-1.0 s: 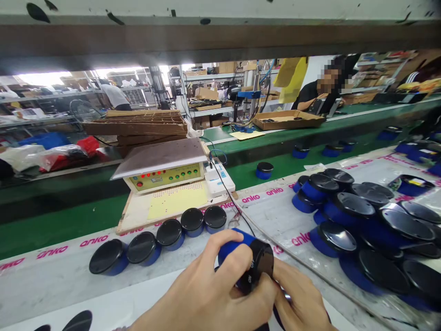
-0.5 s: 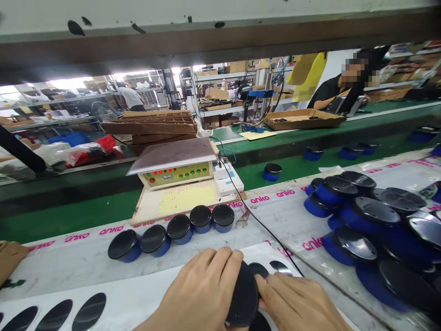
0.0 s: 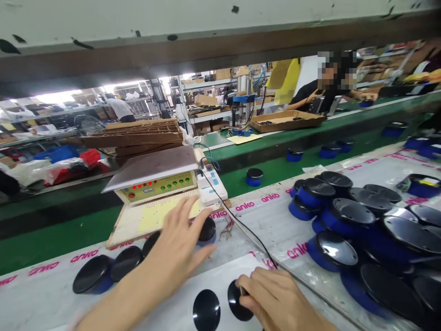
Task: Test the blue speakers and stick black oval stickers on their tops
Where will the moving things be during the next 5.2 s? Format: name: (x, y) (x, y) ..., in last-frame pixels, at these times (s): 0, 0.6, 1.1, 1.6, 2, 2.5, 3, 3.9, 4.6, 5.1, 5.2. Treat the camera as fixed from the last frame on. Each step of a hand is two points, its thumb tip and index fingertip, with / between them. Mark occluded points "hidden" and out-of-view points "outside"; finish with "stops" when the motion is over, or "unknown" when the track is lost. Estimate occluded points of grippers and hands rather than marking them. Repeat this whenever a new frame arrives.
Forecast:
blue speaker with black top: (254, 177) (261, 227) (224, 268) (244, 302) (236, 299) (227, 307) hidden hidden hidden (171, 266) (171, 266)
blue speaker with black top: (332, 251) (332, 251) (332, 251) (332, 251) (332, 251) (332, 251) (332, 251) (226, 273) (214, 295) (220, 282) (217, 285)
black test cable with plug: (245, 226) (229, 200) (239, 238) (236, 229) (238, 232) (241, 236) (257, 239) (245, 244) (216, 230) stops
left hand: (207, 238)/(212, 209) (277, 231)/(262, 197) outside/(226, 242) (236, 325)/outside (231, 318)/(252, 330) outside/(238, 290) (208, 268)/(220, 238) (210, 251)/(234, 246) outside/(217, 271) (205, 320)/(230, 329) (203, 322)/(228, 327)
right hand: (247, 292)/(241, 293) (282, 255)/(283, 274) (265, 302)/outside (264, 306)/(245, 286) (257, 313)/(245, 321) outside (251, 326)/(241, 321) (263, 314)/outside (238, 296)/(229, 309) (239, 306)/(232, 321) (239, 306)/(235, 326)

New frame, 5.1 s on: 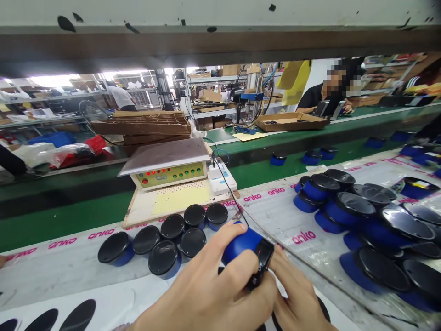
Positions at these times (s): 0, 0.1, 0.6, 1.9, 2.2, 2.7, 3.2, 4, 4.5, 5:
blue speaker with black top: (247, 253) (245, 254) (242, 278) hidden hidden hidden hidden (219, 238) stops
blue speaker with black top: (320, 187) (320, 187) (320, 187) (281, 228) (247, 253) (244, 260) (244, 259) (255, 272) (258, 280) (230, 225)
black test cable with plug: (239, 209) (239, 210) (250, 222) (268, 186) (269, 220) (263, 232) (265, 234) (246, 217) (247, 221) (284, 230)
left hand: (248, 273)/(267, 281) (246, 274)/(265, 279) (245, 295)/(249, 251) (307, 230)/(286, 196) (258, 245)/(254, 223) (267, 286)/(244, 227) (268, 286)/(249, 231) (253, 284)/(273, 301) (258, 301)/(269, 270) (237, 240)/(240, 209)
right hand: (266, 270)/(262, 280) (266, 270)/(264, 284) (267, 286)/(261, 298) (310, 259)/(302, 273) (287, 262)/(277, 269) (279, 274)/(291, 306) (283, 277)/(290, 308) (272, 284)/(262, 281) (282, 293)/(274, 311) (289, 307)/(280, 306)

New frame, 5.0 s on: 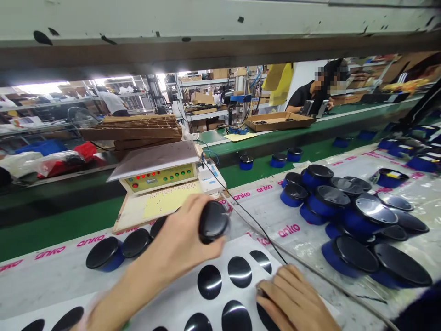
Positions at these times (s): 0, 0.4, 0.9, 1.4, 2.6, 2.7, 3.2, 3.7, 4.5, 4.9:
blue speaker with black top: (153, 260) (153, 260) (153, 260) (153, 260) (153, 260) (153, 260) (153, 260) (153, 260) (143, 264) (148, 252)
blue speaker with black top: (209, 237) (209, 237) (209, 237) (209, 237) (209, 237) (209, 237) hidden hidden (191, 246) (187, 243)
blue speaker with black top: (214, 222) (231, 221) (226, 220) (225, 220) (225, 220) (225, 220) (225, 220) (225, 220) (222, 220) (220, 219)
blue speaker with black top: (105, 255) (105, 255) (105, 255) (99, 255) (46, 268) (40, 269) (43, 276) (42, 281) stops
blue speaker with black top: (136, 244) (136, 244) (136, 244) (136, 244) (136, 244) (133, 242) (113, 246) (86, 251) (78, 251) (78, 251)
blue speaker with black top: (246, 163) (246, 163) (243, 176) hidden hidden hidden hidden hidden hidden hidden
black test cable with plug: (254, 221) (145, 247) stops
left hand: (219, 235)/(221, 206) (233, 232)/(233, 213) (232, 235)/(229, 206) (104, 264)/(107, 230) (71, 263)/(46, 241) (66, 262)/(48, 242) (75, 265)/(67, 240) (47, 257)/(58, 262) (148, 285)/(148, 241) (169, 266)/(166, 221)
right hand: (266, 293)/(260, 294) (250, 192)/(252, 190) (244, 178)/(244, 173) unknown

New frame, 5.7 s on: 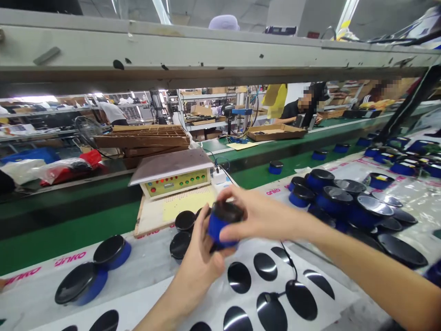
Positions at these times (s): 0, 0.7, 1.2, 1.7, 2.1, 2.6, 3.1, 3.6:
blue speaker with black top: (225, 225) (219, 262) (222, 265) (234, 276) (227, 274) (161, 228) (162, 235) (162, 235)
blue speaker with black top: (276, 167) (276, 167) (276, 167) (276, 167) (276, 167) (276, 167) (243, 192) (184, 235)
black test cable with plug: (289, 259) (259, 226) (255, 232) (245, 217) (247, 221) (257, 205) (245, 202) (227, 198)
left hand: (221, 244)/(211, 208) (207, 234)/(230, 232) (245, 299)/(217, 226) (229, 296)/(245, 283) (231, 304)/(235, 276) (172, 231)/(166, 215) (168, 205)/(173, 192) (164, 218)/(189, 217)
right hand: (227, 225)/(221, 192) (268, 270)/(260, 262) (258, 266)/(245, 260) (249, 271)/(232, 268) (245, 278)/(234, 281) (280, 149)/(274, 159) unknown

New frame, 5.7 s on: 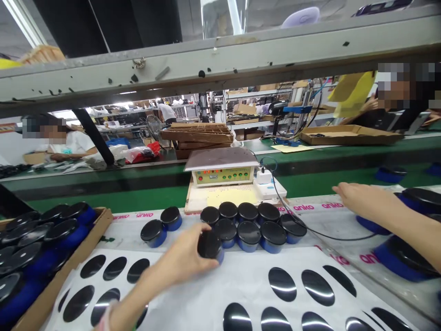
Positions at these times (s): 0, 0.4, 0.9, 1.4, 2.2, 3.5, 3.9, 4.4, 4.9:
blue speaker with black top: (225, 233) (228, 235) (226, 235) (228, 232) (225, 237) (225, 237) (246, 237) (253, 242) (253, 242)
blue speaker with black top: (228, 211) (228, 211) (228, 211) (228, 211) (221, 192) (170, 235) stops
blue speaker with black top: (248, 212) (248, 212) (248, 212) (248, 212) (248, 212) (248, 212) (248, 212) (241, 212) (233, 202)
blue speaker with black top: (210, 246) (209, 252) (209, 252) (209, 252) (209, 252) (211, 247) (226, 237) stops
black test cable with plug: (324, 235) (298, 235) stops
left hand: (218, 260)/(213, 230) (209, 227)/(214, 201) (212, 225)/(211, 200) (208, 228)/(212, 206) (213, 228)/(208, 202) (215, 271)/(216, 223) (214, 221)/(210, 211) (233, 258)/(228, 221) (230, 238)/(219, 200)
right hand: (336, 185)/(342, 194) (228, 245)/(216, 221) (225, 245)/(214, 225) (228, 239)/(217, 220) (216, 197)/(210, 189) (217, 217)/(213, 203) (247, 251)/(236, 226) (236, 214)/(233, 204) (231, 206)/(227, 191)

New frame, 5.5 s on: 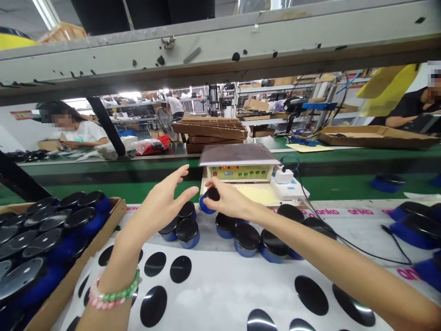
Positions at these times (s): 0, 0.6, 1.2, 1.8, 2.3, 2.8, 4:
blue speaker with black top: (320, 230) (324, 232) (328, 235) (326, 231) stops
blue speaker with black top: (210, 200) (204, 218) stops
blue speaker with black top: (387, 183) (387, 183) (387, 183) (387, 183) (387, 183) hidden (284, 245)
black test cable with plug: (365, 252) (365, 252) (365, 252) (363, 235) (362, 234) hidden hidden
left hand: (198, 188)/(190, 167) (223, 237)/(234, 210) (253, 205)/(247, 198) (265, 208)/(259, 198) (322, 259)/(312, 225) (311, 207)/(300, 194) (353, 273)/(294, 221)
right hand: (205, 201)/(204, 189) (257, 222)/(242, 212) (313, 231)/(298, 219) (365, 238)/(354, 227) (359, 193)/(363, 189) unknown

